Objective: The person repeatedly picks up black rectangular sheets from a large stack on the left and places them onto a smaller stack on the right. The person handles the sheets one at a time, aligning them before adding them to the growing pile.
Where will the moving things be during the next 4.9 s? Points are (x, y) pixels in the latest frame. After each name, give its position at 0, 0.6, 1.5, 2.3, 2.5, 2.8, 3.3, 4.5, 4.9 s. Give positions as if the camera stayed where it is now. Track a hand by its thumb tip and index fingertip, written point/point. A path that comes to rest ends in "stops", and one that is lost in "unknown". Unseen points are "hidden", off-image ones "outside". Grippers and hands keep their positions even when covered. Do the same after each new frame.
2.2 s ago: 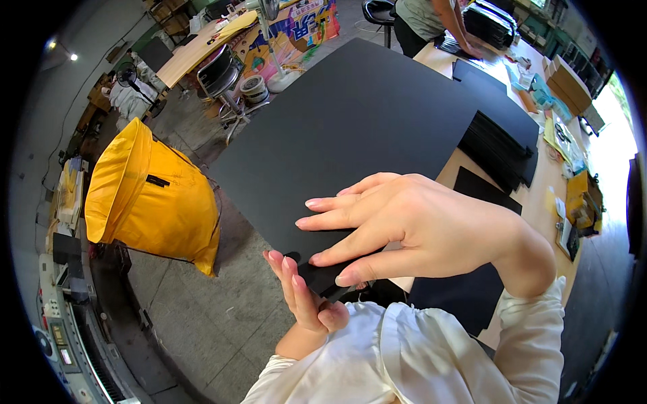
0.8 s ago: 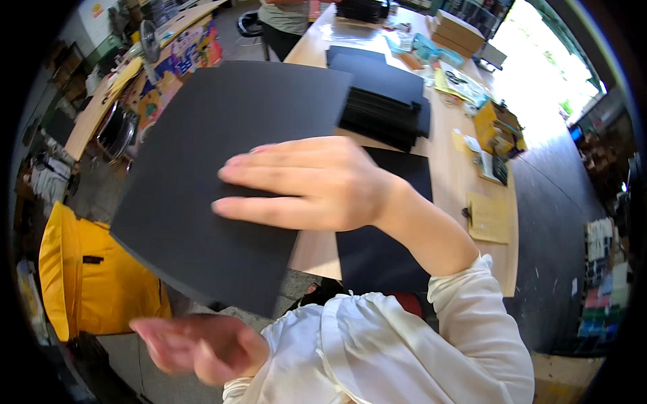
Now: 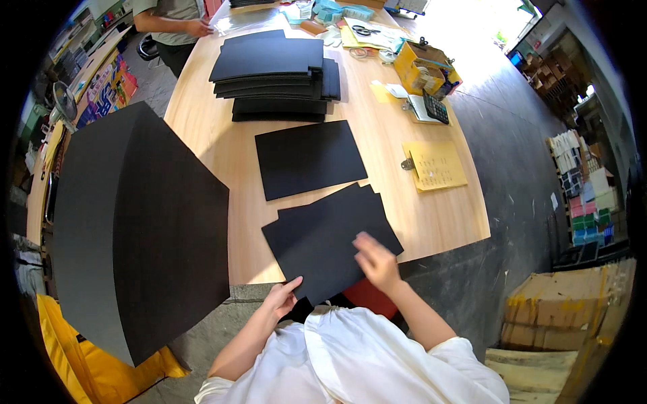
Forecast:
bundle of black sheets: (330, 243) (337, 246) (328, 218) (299, 163) (300, 164) (301, 165) (303, 166) (236, 152) (236, 152)
left hand: (301, 281)/(301, 276) (280, 272)/(277, 256) (283, 234)/(266, 217) (254, 174)/(240, 159) (257, 178)/(242, 164) (259, 179)/(242, 166) (264, 178)/(246, 164) (160, 394)/(126, 367) (169, 379)/(121, 357)
right hand: (363, 257)/(362, 244) (387, 255)/(392, 240) (366, 232)/(377, 213) (331, 176)/(353, 157) (334, 176)/(355, 157) (334, 176)/(356, 157) (338, 179)/(359, 158) (138, 355)/(120, 345) (124, 349)/(116, 343)

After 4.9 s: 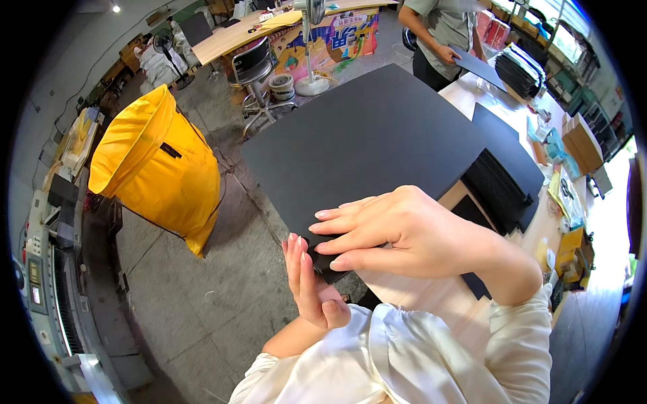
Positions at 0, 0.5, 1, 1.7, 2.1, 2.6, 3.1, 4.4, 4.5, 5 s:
left hand: (325, 308)/(299, 251) (326, 312)/(301, 254) (325, 308)/(298, 254) (329, 310)/(305, 260) (340, 310)/(279, 280) (328, 310)/(301, 256) (327, 313)/(299, 261) (279, 278)/(273, 264) (287, 281)/(283, 262) (304, 295)/(297, 259)
right hand: (348, 264)/(332, 247) (352, 257)/(335, 251) (351, 254)/(333, 249) (347, 266)/(334, 245) (348, 267)/(334, 246) (349, 267)/(336, 246) (348, 267)/(336, 248) (423, 300)/(436, 283) (411, 289)/(415, 266) (355, 255)/(343, 242)

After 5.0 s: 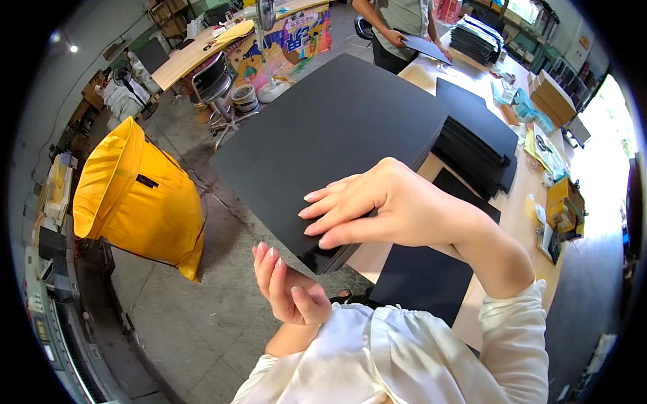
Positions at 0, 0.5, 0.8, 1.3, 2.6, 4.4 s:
black rectangular sheet: (329, 149) (325, 145) (324, 145) (323, 144) (418, 274) (416, 258)
black rectangular sheet: hidden hidden hidden hidden (338, 157) (327, 142)
left hand: (295, 292)/(280, 256) (311, 290)/(277, 245) (311, 292)/(277, 246) (311, 293)/(278, 248) (261, 282)/(250, 274) (309, 290)/(283, 252)
right hand: (334, 240)/(320, 230) (336, 237)/(321, 233) (335, 239)/(323, 233) (334, 239)/(323, 233) (407, 298)/(412, 283) (331, 242)/(318, 241)

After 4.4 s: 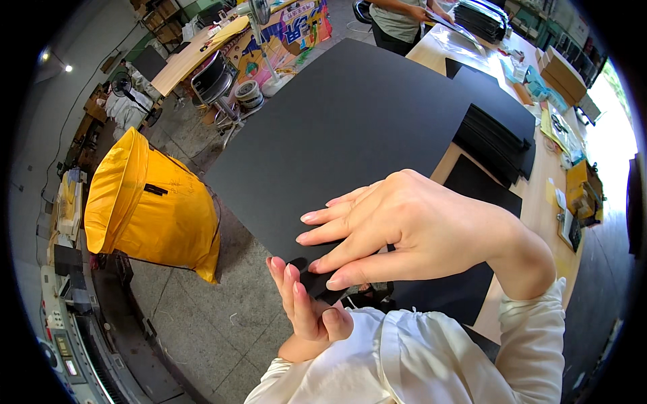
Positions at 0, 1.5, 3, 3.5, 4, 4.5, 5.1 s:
black rectangular sheet: (334, 146) (477, 261) (450, 292) stops
left hand: (324, 316)/(291, 281) (271, 322)/(254, 318) (324, 311)/(293, 275) (324, 313)/(290, 279) (325, 314)/(288, 278) (335, 319)/(284, 277) (307, 293)/(302, 280)
right hand: (345, 274)/(330, 269) (456, 305)/(451, 291) (342, 281)/(328, 274) (345, 278)/(327, 274) (344, 280)/(328, 269) unknown

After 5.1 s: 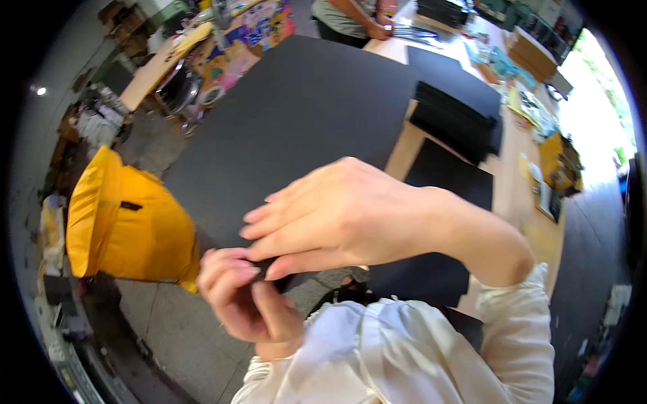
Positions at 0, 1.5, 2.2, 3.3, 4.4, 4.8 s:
bundle of black sheets: hidden (417, 278) (442, 268) (448, 196) (442, 189) (444, 165)
left hand: (255, 286)/(248, 274) (379, 291)/(380, 272) (401, 252)/(400, 236) (410, 186)/(404, 165) (409, 188)/(399, 162) (425, 258)/(437, 248)
right hand: (288, 271)/(263, 252) (461, 292)/(469, 279) (467, 289)/(477, 282) (472, 226)/(483, 222) (466, 212)/(485, 197) (474, 171)/(486, 154)

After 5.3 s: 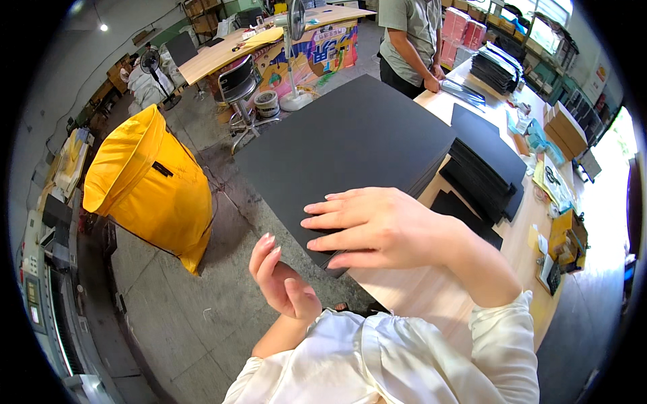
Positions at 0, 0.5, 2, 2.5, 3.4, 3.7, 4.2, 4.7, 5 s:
black rectangular sheet: (344, 157) (344, 157) (340, 152) (343, 152) (515, 261) (461, 331) (445, 324) stops
left hand: (288, 285)/(277, 251) (309, 281)/(293, 237) (309, 288)/(287, 246) (301, 276)/(294, 247) (311, 329)/(294, 330) (322, 319)/(326, 320) (277, 281)/(271, 257) (291, 281)/(291, 248) (302, 285)/(293, 245)
right hand: (340, 263)/(323, 243) (331, 242)/(321, 235) (331, 233)/(329, 239) (330, 238)/(325, 237) (494, 312)/(498, 307) (423, 355)/(439, 339) (403, 271)/(399, 248) (339, 256)/(326, 236) (336, 241)/(327, 234)

